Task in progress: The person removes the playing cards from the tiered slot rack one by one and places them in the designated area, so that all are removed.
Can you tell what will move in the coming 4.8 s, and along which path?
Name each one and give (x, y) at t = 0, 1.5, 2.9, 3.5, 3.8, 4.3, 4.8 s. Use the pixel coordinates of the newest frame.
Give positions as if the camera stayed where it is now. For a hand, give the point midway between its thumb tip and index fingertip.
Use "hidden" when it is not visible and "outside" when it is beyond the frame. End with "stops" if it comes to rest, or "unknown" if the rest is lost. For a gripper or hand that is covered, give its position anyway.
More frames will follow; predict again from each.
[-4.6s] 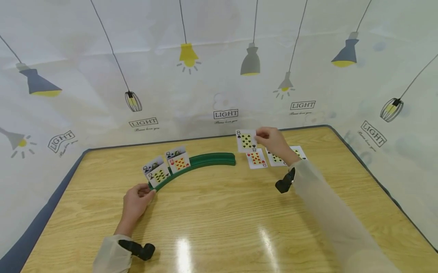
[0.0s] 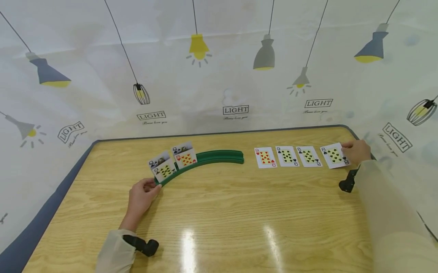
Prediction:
right hand: (337, 147) (325, 152) (301, 136) (274, 140) (261, 142) (241, 148) (223, 152)

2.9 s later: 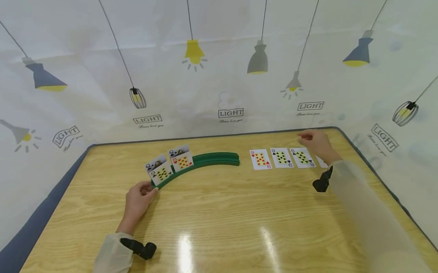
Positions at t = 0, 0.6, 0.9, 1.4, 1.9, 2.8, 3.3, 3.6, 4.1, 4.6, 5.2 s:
right hand: (294, 137) (269, 141) (256, 144) (236, 150) (219, 154) (199, 156) (195, 154) stops

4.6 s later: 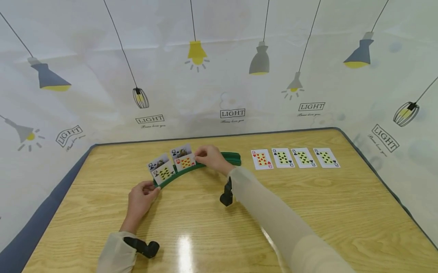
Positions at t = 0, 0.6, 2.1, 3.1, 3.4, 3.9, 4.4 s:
eight of hearts playing card: (185, 162) (186, 162) (219, 152) (252, 149) (261, 152) (269, 163) (273, 176)
right hand: (196, 157) (197, 156) (228, 146) (258, 145) (266, 148) (274, 157) (276, 166)

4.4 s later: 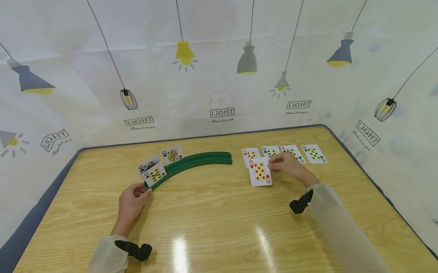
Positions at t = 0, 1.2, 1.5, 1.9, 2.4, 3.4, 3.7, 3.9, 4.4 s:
eight of hearts playing card: (260, 172) (260, 182) stops
right hand: (266, 163) (267, 174) (268, 174) (264, 166) (234, 152) (189, 146) (183, 145) stops

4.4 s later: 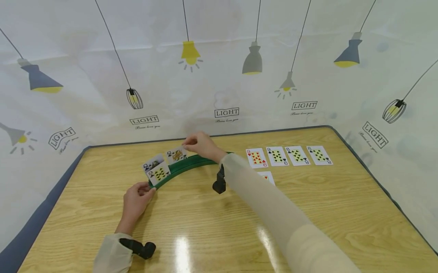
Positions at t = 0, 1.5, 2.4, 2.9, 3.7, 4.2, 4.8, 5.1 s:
queen of spades playing card: (177, 155) (233, 150) (280, 155) (293, 170) (287, 181) stops
right hand: (186, 146) (240, 140) (285, 145) (294, 155) (288, 167) (289, 166) (265, 158) (244, 158)

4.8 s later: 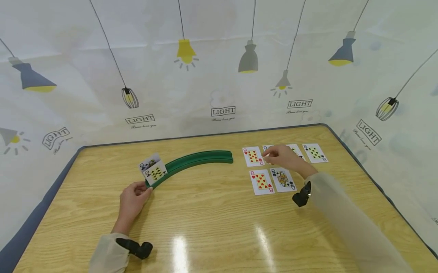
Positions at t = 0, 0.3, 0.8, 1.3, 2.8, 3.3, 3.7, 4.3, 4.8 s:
ten of clubs playing card: (156, 172) (156, 172) (156, 172) (156, 172) (155, 175) (156, 173) (162, 168) (181, 159) (207, 150)
right hand: (261, 156) (241, 157) (209, 161) (186, 162) (165, 163) (167, 162) (173, 158) (188, 150) (213, 141)

